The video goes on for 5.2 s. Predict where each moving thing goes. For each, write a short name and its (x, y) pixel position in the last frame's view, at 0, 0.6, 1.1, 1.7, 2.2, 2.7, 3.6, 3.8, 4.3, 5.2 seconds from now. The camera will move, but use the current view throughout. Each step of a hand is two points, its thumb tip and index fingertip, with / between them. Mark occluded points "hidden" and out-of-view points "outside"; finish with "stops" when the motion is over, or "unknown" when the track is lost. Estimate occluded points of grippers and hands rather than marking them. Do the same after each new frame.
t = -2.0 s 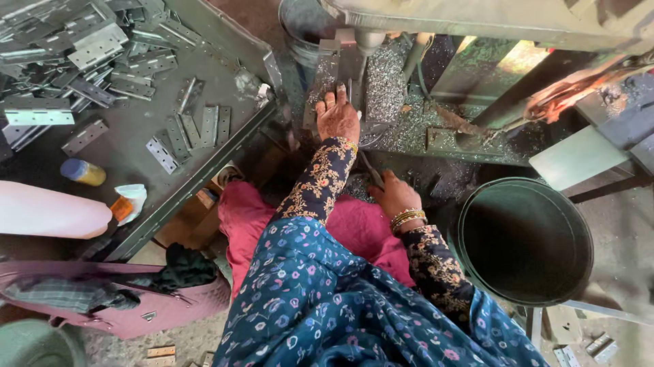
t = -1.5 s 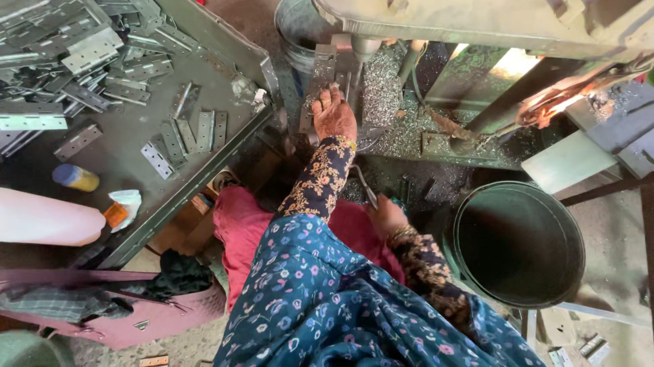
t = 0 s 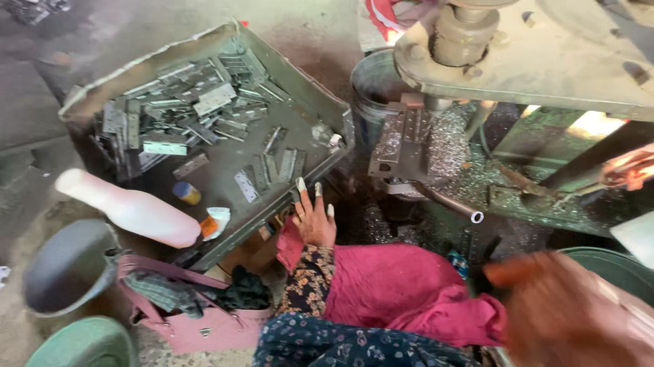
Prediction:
bent metal press lever: (446, 202) (446, 202) (446, 202) (446, 202) (446, 202) (433, 204) (436, 227) (431, 243) stops
steel hinge: (298, 165) (298, 165) (298, 165) (298, 165) (298, 165) (295, 169) (417, 137) stops
left hand: (331, 206)/(320, 185) (340, 214)/(326, 188) (337, 208)/(323, 183) (327, 220)/(320, 197) (302, 178)/(282, 169) (288, 174)/(289, 170) (416, 167)/(412, 163) (415, 169)/(411, 166) (417, 162)/(414, 156) (412, 155)/(408, 151)
right hand: (523, 350)/(490, 297) (341, 211)/(332, 185) (322, 188)/(313, 164) (319, 204)/(313, 178) (514, 264)/(551, 230) (431, 221)/(444, 208) (448, 249)/(451, 242) (435, 262)/(443, 253) (431, 258)/(444, 251) (425, 255)/(438, 255)

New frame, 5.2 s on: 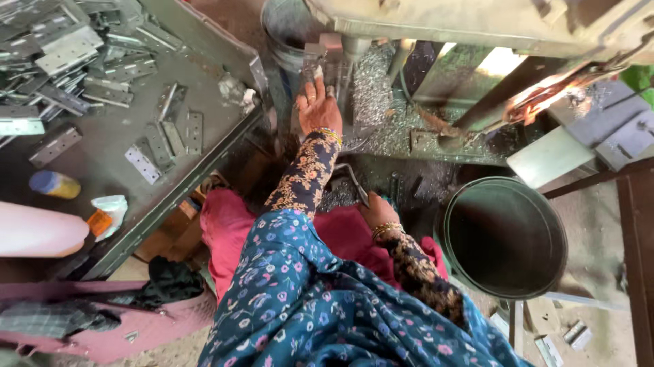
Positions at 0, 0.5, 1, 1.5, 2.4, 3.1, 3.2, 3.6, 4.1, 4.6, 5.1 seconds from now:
bent metal press lever: (359, 188) (359, 185) (353, 165) (357, 175) (358, 175) (356, 185) (359, 175) (357, 177) (362, 185) (359, 165) (356, 159)
steel hinge: (333, 77) (332, 72) (335, 87) (334, 101) (333, 86) (332, 81) (331, 73) (330, 71) (313, 82) hidden hidden
steel hinge: (194, 133) (194, 133) (194, 133) (194, 133) (194, 133) (194, 133) (194, 133) (194, 133) (189, 131) (185, 130) (276, 107)
left hand: (333, 100)/(328, 95) (330, 87)/(327, 74) (338, 119)/(341, 108) (331, 123)/(326, 121) (333, 113)/(330, 114) (330, 103)/(326, 98) (330, 99)/(325, 96) (329, 97)/(324, 91) (325, 98)/(318, 87) (204, 118)/(203, 120) (264, 101)/(259, 94)
right hand: (356, 200)/(368, 198) (360, 204)/(374, 196) (353, 177)/(364, 166) (354, 191)/(369, 179) (356, 196)/(370, 196) (352, 196)/(364, 196) (356, 193)/(371, 196) (357, 199)/(369, 193) (370, 196)/(380, 188) (377, 150)/(385, 145) (369, 148)/(378, 148)

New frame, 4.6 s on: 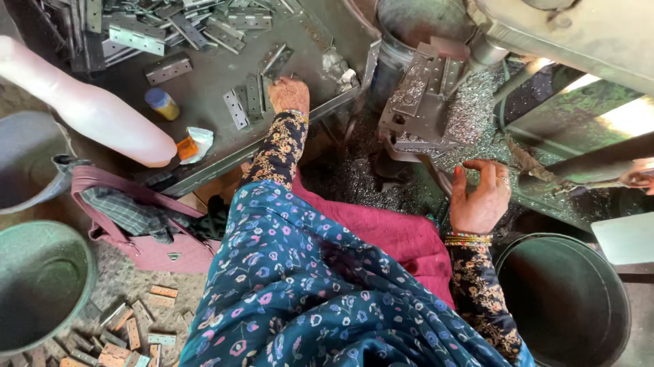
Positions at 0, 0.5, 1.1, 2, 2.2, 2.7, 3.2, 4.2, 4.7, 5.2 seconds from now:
bent metal press lever: (437, 175) (432, 168) (431, 171) (423, 184) (417, 192) (415, 194) (416, 193) (429, 177) (419, 184) (423, 182)
steel hinge: (278, 90) (371, 93) (433, 85) (436, 78) (434, 80) (436, 79) (437, 73) (428, 105) (430, 89) (437, 79)
left hand: (294, 84)/(292, 85) (356, 85)/(355, 77) (424, 127)/(416, 125) (424, 105)/(419, 99) (424, 104)/(420, 97) (421, 105)/(417, 98) (427, 91)/(423, 82) (416, 132)/(407, 129) (417, 116)/(414, 110) (423, 102)/(419, 101)
right hand: (458, 167)/(469, 164) (449, 162)/(457, 165) (435, 178)/(447, 181) (415, 202)/(430, 206) (409, 203)/(424, 207) (407, 208)/(422, 209) (410, 206)/(429, 201) (443, 171)/(452, 173) (414, 202)/(429, 204) (416, 203)/(431, 206)

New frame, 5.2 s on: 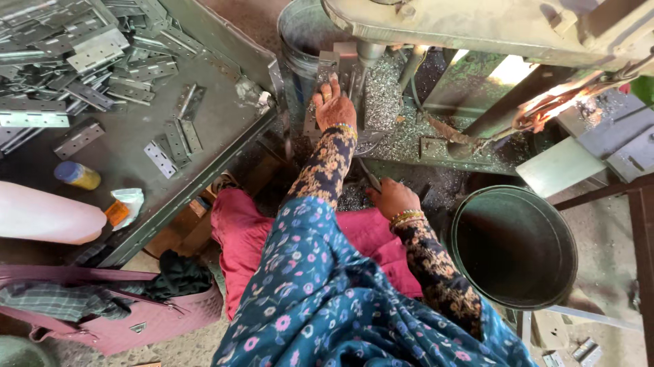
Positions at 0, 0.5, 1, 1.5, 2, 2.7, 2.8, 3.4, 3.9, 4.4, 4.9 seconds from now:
bent metal press lever: (370, 176) (370, 180) (376, 177) (375, 161) (371, 169) (366, 179) (366, 191) (368, 188) (369, 181) (369, 175) (369, 160)
steel hinge: (189, 101) (189, 101) (189, 101) (209, 102) (255, 108) (344, 74) (344, 74) (342, 74) (342, 75) (344, 75) (347, 82)
left hand: (344, 104)/(342, 104) (345, 94)/(339, 86) (295, 113)/(285, 100) (241, 115)/(219, 104) (246, 115)/(232, 105) (351, 123)/(340, 117) (346, 122)/(340, 117) (345, 106)/(340, 102) (343, 102)/(339, 91) (347, 103)/(341, 92) (364, 106)/(364, 101)
right hand: (370, 197)/(384, 196) (368, 198)/(381, 197) (389, 171)/(401, 159) (390, 137)/(400, 135) (379, 161)/(387, 162) (369, 191)/(382, 188) (363, 203)/(375, 197) (366, 203)/(380, 200) (365, 199)/(381, 197) (371, 179)/(391, 168) (378, 146)/(385, 143)

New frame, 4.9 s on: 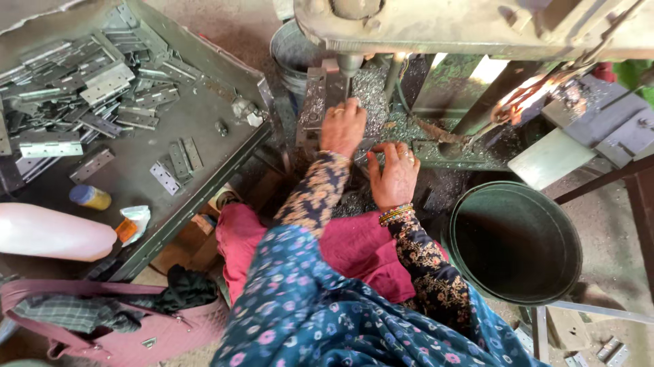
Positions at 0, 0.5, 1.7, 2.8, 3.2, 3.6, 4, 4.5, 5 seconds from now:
bent metal press lever: (364, 168) (367, 177) (363, 176) (366, 190) (363, 190) (360, 197) (363, 202) (359, 172) (375, 172)
steel hinge: (338, 97) (340, 112) (337, 108) (336, 101) (336, 96) (332, 93) (333, 95) hidden hidden
steel hinge: (181, 69) (181, 69) (181, 69) (181, 69) (181, 69) (181, 69) (181, 69) (181, 69) (212, 90)
left hand: (358, 118)/(357, 113) (348, 136)/(352, 118) (350, 141)/(332, 131) (339, 137)/(335, 137) (335, 124)/(330, 121) (335, 118)/(330, 114) (337, 109)/(330, 104) (251, 134)/(233, 122) (254, 115)/(204, 78)
right hand: (371, 154)/(378, 151) (373, 159)/(381, 166) (371, 166)/(378, 170) (363, 206)/(377, 204) (362, 206)/(377, 206) (359, 209)/(373, 208) (361, 218)/(372, 214) (369, 172)/(376, 168) (389, 166)/(406, 169)

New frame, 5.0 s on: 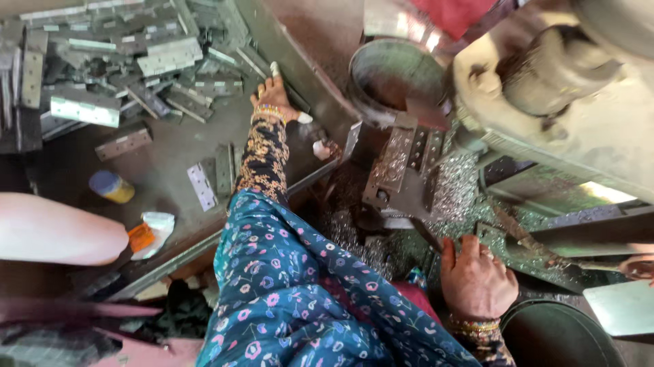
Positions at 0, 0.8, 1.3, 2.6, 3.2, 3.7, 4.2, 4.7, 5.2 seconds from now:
bent metal press lever: (429, 238) (411, 222) (401, 230) (394, 244) (424, 223) (410, 230) (392, 246) stops
steel hinge: (278, 84) (394, 152) (405, 136) (409, 129) (406, 194) (403, 154) (403, 149) (406, 136) (411, 134)
left hand: (309, 120)/(271, 66) (381, 170)/(374, 167) (396, 174)/(390, 168) (402, 149)/(399, 134) (381, 197)/(388, 182) (394, 176)/(388, 174) (394, 170)/(388, 165) (398, 166)/(390, 157) (400, 154)/(394, 149)
right hand: (449, 237)/(467, 247) (416, 233)/(433, 235) (399, 257)/(413, 248) (392, 260)/(406, 261) (427, 227)/(442, 222) (422, 225)/(428, 228) (384, 262)/(398, 259) (388, 262)/(401, 257) (386, 257)/(398, 256)

